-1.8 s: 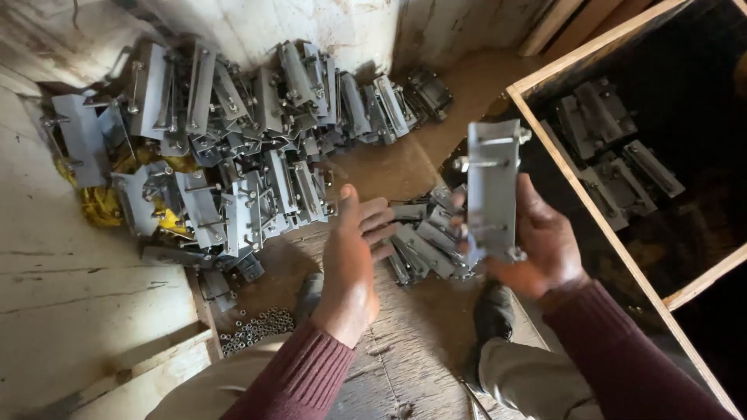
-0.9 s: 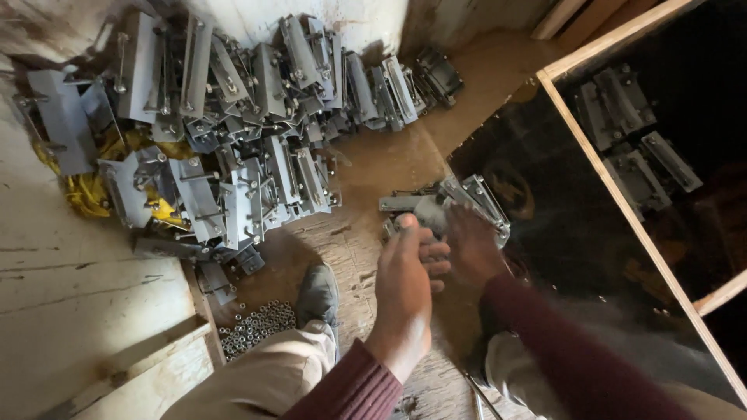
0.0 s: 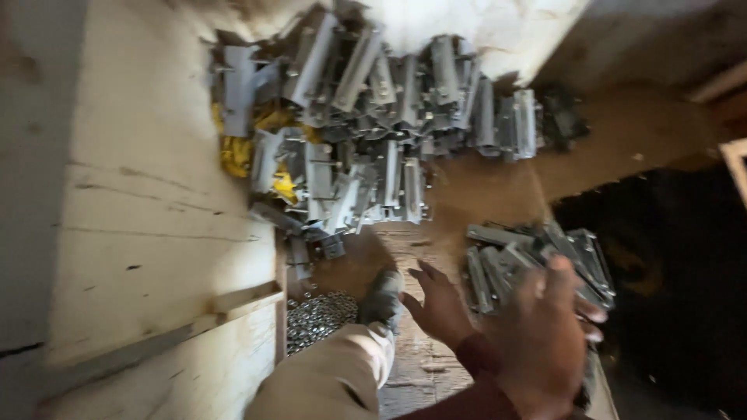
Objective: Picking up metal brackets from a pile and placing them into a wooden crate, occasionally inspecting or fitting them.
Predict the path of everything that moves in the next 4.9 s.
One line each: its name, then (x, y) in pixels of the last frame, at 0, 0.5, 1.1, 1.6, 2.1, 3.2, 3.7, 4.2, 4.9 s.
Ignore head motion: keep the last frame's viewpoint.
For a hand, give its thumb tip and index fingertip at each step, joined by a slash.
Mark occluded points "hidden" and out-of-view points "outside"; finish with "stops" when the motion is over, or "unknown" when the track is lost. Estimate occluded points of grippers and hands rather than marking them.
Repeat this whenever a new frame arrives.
gray metal bracket with bolts: (319, 181) (319, 181) (315, 181) (404, 129) (444, 154) (545, 223) (538, 223) (572, 255) (600, 289)
left hand: (553, 258)/(582, 289) (500, 206)/(545, 231) (490, 205)/(531, 227) (511, 218)/(543, 241) (465, 178)/(460, 184) (565, 193)/(543, 186) (525, 193)/(555, 195) (595, 215)/(597, 207) (627, 241)/(627, 253)
right hand: (401, 296)/(411, 270) (328, 205)/(329, 201) (328, 208)/(322, 199) (392, 159)/(380, 147) (450, 219)/(432, 205) (576, 293)/(583, 259) (549, 298)/(553, 272) (544, 323)/(533, 308) (664, 267)/(629, 274)

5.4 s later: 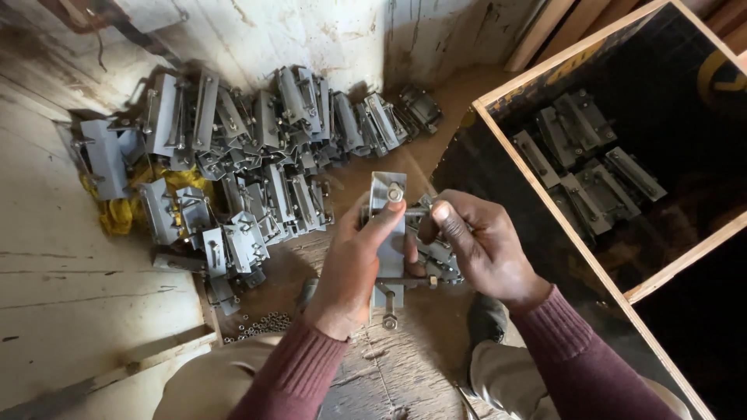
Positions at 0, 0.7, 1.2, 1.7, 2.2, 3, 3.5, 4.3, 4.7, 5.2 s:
gray metal bracket with bolts: (389, 239) (386, 245) (384, 246) (366, 242) (359, 243) (360, 243) (360, 245) (360, 245) (364, 246) (365, 234)
left hand: (400, 199)/(417, 205) (401, 204)/(386, 196) (391, 214)/(406, 211) (361, 198)/(380, 204) (346, 201)/(371, 216) (343, 201)/(370, 214) (346, 203)/(370, 212) (356, 196)/(369, 211) (359, 201)/(373, 215) (384, 223)/(375, 224)
right hand: (422, 220)/(418, 220) (413, 217)/(418, 230) (419, 219)/(413, 229) (402, 275)/(403, 246) (397, 273)/(401, 249) (398, 267)/(405, 255) (394, 279)/(402, 255) (394, 271)/(404, 265) (395, 270)/(406, 269) (413, 232)/(420, 216)

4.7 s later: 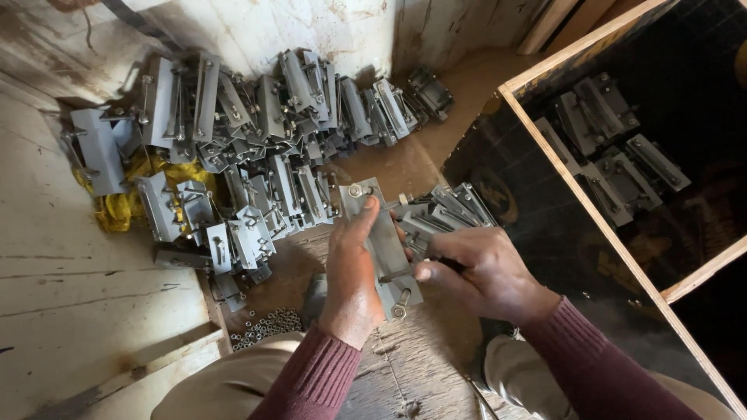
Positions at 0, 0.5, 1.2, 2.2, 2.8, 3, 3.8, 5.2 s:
gray metal bracket with bolts: (383, 245) (382, 230) (405, 236) (408, 236) (372, 256) (375, 258) (351, 242) (350, 239)
left hand: (377, 196)/(390, 210) (403, 219)/(392, 219) (417, 243)/(398, 214) (418, 239)/(402, 212) (365, 220)/(377, 228) (369, 223)/(374, 235) (335, 217)/(341, 217) (345, 214)/(337, 218)
right hand: (418, 270)/(428, 268) (436, 229)/(443, 211) (448, 224)/(447, 243) (438, 233)/(453, 205) (413, 306)/(398, 278) (397, 302)/(398, 282) (398, 278)/(418, 275) (401, 288)/(411, 283)

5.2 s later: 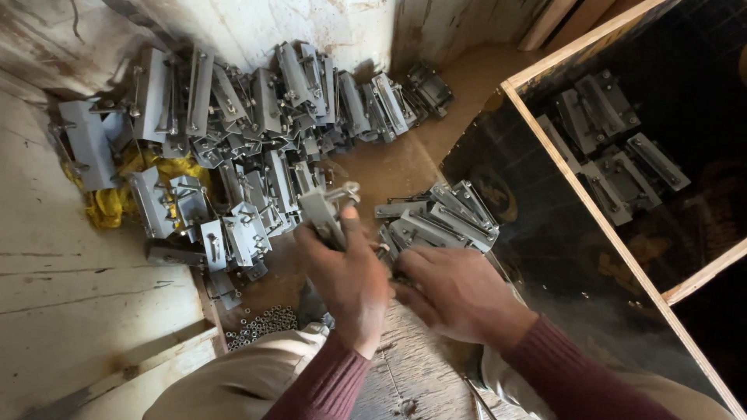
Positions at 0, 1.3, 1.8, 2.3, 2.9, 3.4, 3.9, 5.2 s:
gray metal bracket with bolts: (348, 239) (345, 238) (346, 238) (349, 239) (422, 246) (469, 186) (462, 202) hidden
left hand: (343, 213)/(335, 217) (336, 214)/(336, 222) (344, 215)/(344, 220) (339, 211)/(340, 204) (402, 199)/(414, 195) (361, 199)/(386, 206) (342, 201)/(367, 209) (365, 192)/(390, 207)
right hand: (400, 289)/(410, 284) (391, 288)/(415, 282) (393, 279)/(424, 293) (403, 258)/(407, 275) (447, 215)/(411, 243) (485, 175)/(460, 165) (469, 208)/(472, 186) (302, 277)/(303, 269)

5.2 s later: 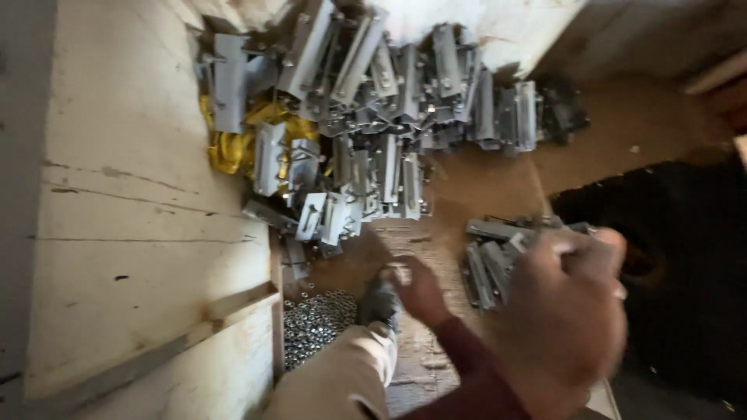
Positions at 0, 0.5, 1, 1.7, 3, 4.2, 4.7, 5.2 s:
gray metal bracket with bolts: (303, 170) (305, 175) (330, 201) (549, 221) (702, 292) (714, 309) (703, 300) (698, 298)
right hand: (388, 272)/(390, 263) (298, 217)/(318, 228) (342, 210)/(349, 216) (562, 212)/(556, 221) (686, 270)/(680, 231) (706, 256)/(644, 291) (635, 270)/(645, 259) (675, 256)/(642, 279)

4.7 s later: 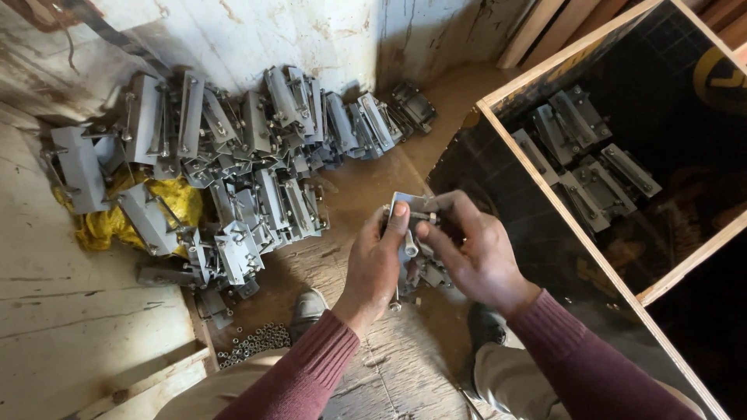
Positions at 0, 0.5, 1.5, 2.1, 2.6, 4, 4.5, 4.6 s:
gray metal bracket with bolts: (407, 240) (408, 240) (360, 234) (363, 236) (363, 235) (370, 235) (367, 222) (372, 223)
left hand: (409, 201)/(423, 235) (411, 206)/(422, 239) (326, 191)/(364, 203) (329, 192)/(367, 204) (328, 192)/(366, 204) (342, 195)/(370, 205) (388, 208)/(375, 210) (398, 215)/(376, 209)
right hand: (409, 230)/(419, 219) (430, 211)/(428, 235) (399, 277)/(405, 260) (398, 263)/(421, 274) (398, 274)/(406, 271) (397, 250)/(416, 263) (407, 221)/(419, 195) (410, 214)/(418, 209)

